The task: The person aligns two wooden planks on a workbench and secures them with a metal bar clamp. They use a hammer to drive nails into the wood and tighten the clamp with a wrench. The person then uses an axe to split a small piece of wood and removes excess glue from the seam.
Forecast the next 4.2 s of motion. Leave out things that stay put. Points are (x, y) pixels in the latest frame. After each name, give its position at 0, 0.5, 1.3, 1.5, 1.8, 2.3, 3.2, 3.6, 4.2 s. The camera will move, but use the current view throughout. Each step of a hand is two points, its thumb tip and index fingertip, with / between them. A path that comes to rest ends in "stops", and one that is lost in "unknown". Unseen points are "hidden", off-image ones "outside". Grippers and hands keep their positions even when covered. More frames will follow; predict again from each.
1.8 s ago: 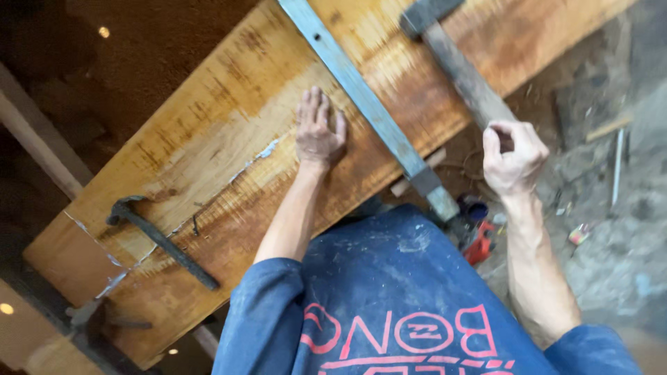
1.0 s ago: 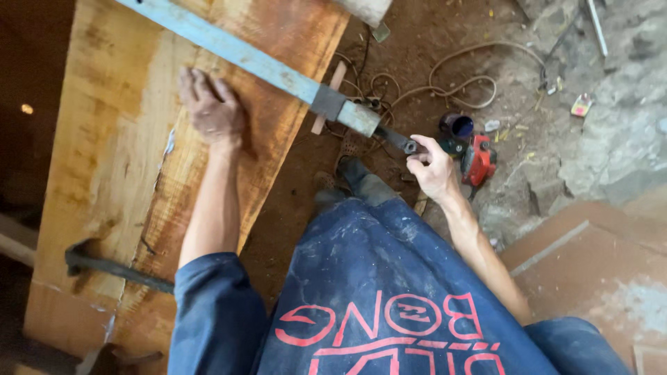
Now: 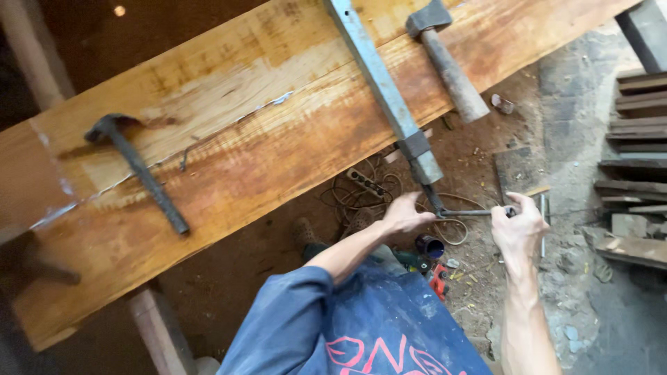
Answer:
bar clamp's metal screw handle rod: (474, 213) (465, 205) (451, 203) (451, 202) (450, 204) (441, 208) (432, 207) (439, 214) (441, 229)
left hand: (433, 217)/(422, 197) (451, 215)/(438, 223) (437, 203)/(437, 206) (430, 199)/(450, 185) (435, 205)/(431, 203) (450, 203)/(436, 204) (441, 188)/(442, 197) (434, 183)/(442, 195) (442, 184)/(447, 194)
right hand: (503, 206)/(511, 195) (501, 161)/(499, 166) (461, 166)/(461, 175) (457, 171)/(459, 181) (453, 172)/(456, 181) (426, 187)/(429, 195) (418, 173)/(419, 174) (445, 217)/(445, 207) (444, 241)/(449, 238)

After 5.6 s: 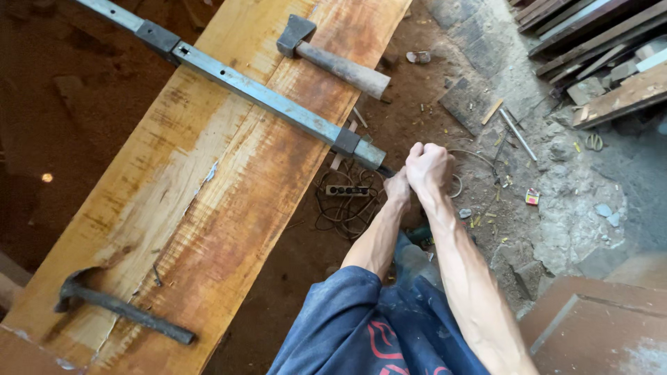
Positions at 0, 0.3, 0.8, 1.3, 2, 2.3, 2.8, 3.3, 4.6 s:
bar clamp's metal screw handle rod: (409, 172) (413, 176) (421, 167) (419, 156) (425, 149) (426, 156) (422, 164) (423, 163) (408, 188)
left hand: (410, 168)/(410, 174) (409, 171)/(412, 177) (409, 171)/(407, 183) (401, 171)/(393, 185) (375, 172)/(394, 174) (379, 168)/(400, 166) (383, 162)/(415, 155) (387, 163)/(412, 162) (375, 191)/(395, 189)
right hand: (417, 144)/(420, 160) (421, 138)/(424, 151) (431, 113)/(432, 125) (428, 100)/(427, 114) (432, 100)/(434, 106) (439, 101)/(443, 110) (437, 99)/(439, 111) (434, 103)/(434, 113) (400, 152)/(402, 157)

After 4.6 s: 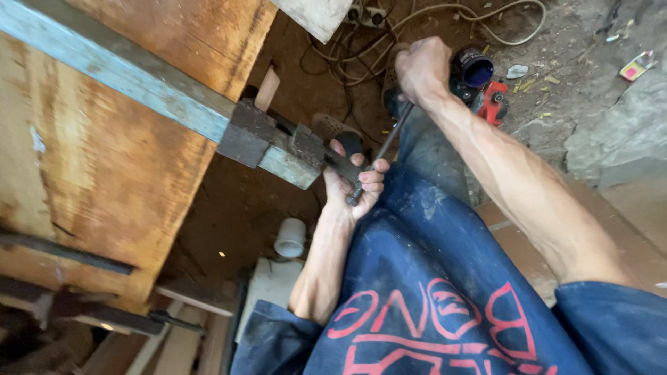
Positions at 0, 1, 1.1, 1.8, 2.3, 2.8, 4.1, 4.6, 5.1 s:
bar clamp's metal screw handle rod: (384, 148) (375, 175) (373, 188) (358, 192) (355, 171) (365, 180) (363, 221) (405, 154) (403, 135)
left hand: (332, 142)/(353, 164) (327, 137)/(382, 138) (330, 128)/(386, 134) (362, 84)/(383, 98) (386, 78)/(403, 95) (397, 81)/(408, 106) (380, 107)/(397, 129) (383, 150)/(381, 143) (335, 130)/(373, 123)
right hand: (405, 52)/(405, 64) (391, 150)/(388, 133) (379, 211)/(366, 199) (325, 285)/(323, 290) (311, 268)/(318, 267) (339, 266)/(336, 270) (411, 168)/(411, 184) (477, 53)/(471, 87) (411, 66)/(429, 57)

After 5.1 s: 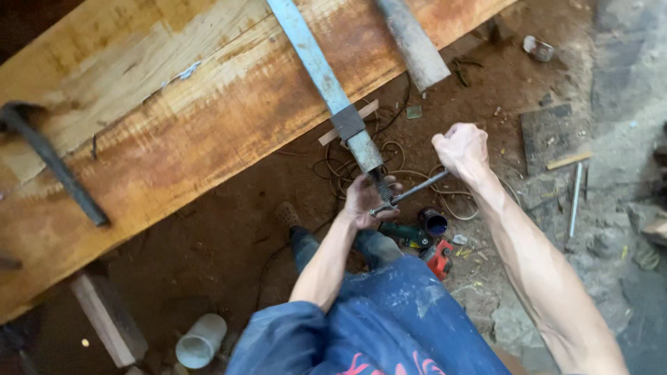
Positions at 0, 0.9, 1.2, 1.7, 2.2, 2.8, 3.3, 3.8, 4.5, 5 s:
bar clamp's metal screw handle rod: (417, 189) (400, 198) (393, 198) (388, 191) (387, 199) (390, 208) (394, 204) (401, 200) (412, 188) (426, 174)
left hand: (368, 175)/(395, 180) (387, 187)/(385, 189) (395, 185)/(388, 189) (392, 174)/(389, 184) (393, 165)/(396, 180) (404, 177)/(396, 185) (408, 176)/(397, 184) (401, 176)/(395, 184) (397, 187)/(392, 188) (399, 184)/(394, 184)
right hand: (440, 140)/(447, 143) (411, 148)/(414, 158) (390, 158)/(391, 167) (400, 156)/(406, 158) (381, 214)/(383, 205) (381, 237)/(382, 228) (412, 205)/(401, 218) (452, 177)/(441, 189) (481, 140)/(469, 155) (484, 107)/(480, 120)

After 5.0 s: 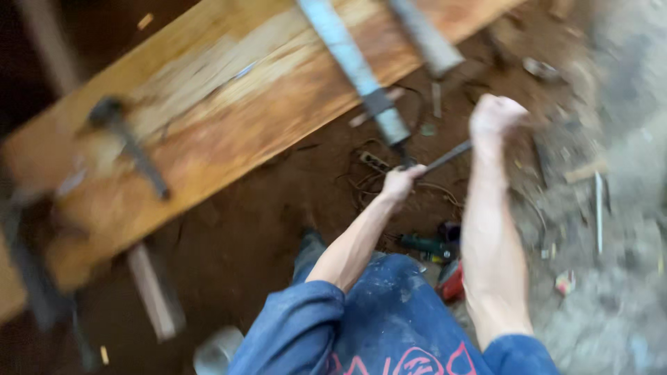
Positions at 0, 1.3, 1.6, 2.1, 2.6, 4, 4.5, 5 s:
axe with wooden handle: (419, 29) (370, 58) (271, 126) (227, 65) (245, 122) (88, 160) (42, 134) (75, 136)
bar clamp's metal screw handle rod: (446, 157) (410, 181) stops
left hand: (421, 168)/(417, 171) (246, 165)/(242, 158) (225, 136)/(197, 118) (224, 136)/(190, 114) (227, 137)/(198, 116) (129, 168)/(110, 157) (132, 172)/(113, 161) (126, 170)/(109, 161)
right hand: (495, 85)/(492, 99) (368, 89)/(374, 78) (272, 169)/(286, 153) (234, 123)/(251, 98) (261, 155)/(274, 137) (112, 173)/(121, 151) (77, 159)/(92, 142) (103, 152)/(120, 138)

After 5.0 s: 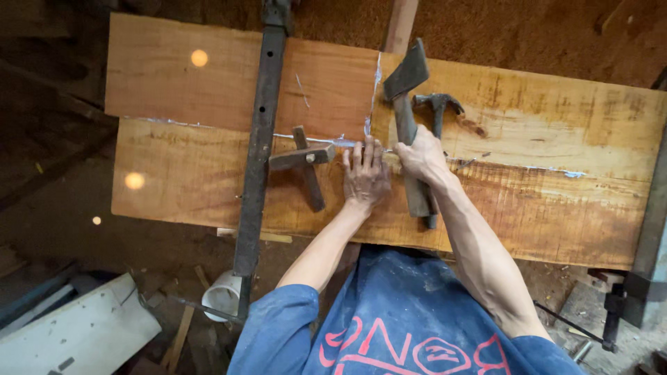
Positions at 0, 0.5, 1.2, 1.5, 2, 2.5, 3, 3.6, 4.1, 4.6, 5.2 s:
axe with wooden handle: (406, 123) (405, 127) (398, 134) stops
left hand: (386, 163)/(377, 142) (380, 108)/(377, 106) (371, 140)/(367, 131) (377, 132)/(372, 123) (378, 57)/(352, 45) (387, 61)/(353, 62) (387, 60)/(355, 64) (385, 61)/(353, 63) (379, 67)/(344, 61) (356, 39)/(338, 58) (355, 45)/(339, 68)
right hand: (400, 144)/(413, 136) (395, 147)/(405, 138) (423, 110)/(431, 117) (429, 53)/(439, 45) (401, 52)/(403, 63) (400, 48)/(405, 60) (392, 51)/(401, 63) (388, 44)/(390, 46) (387, 51)/(396, 66) (393, 42)/(394, 58) (391, 46)/(391, 54)

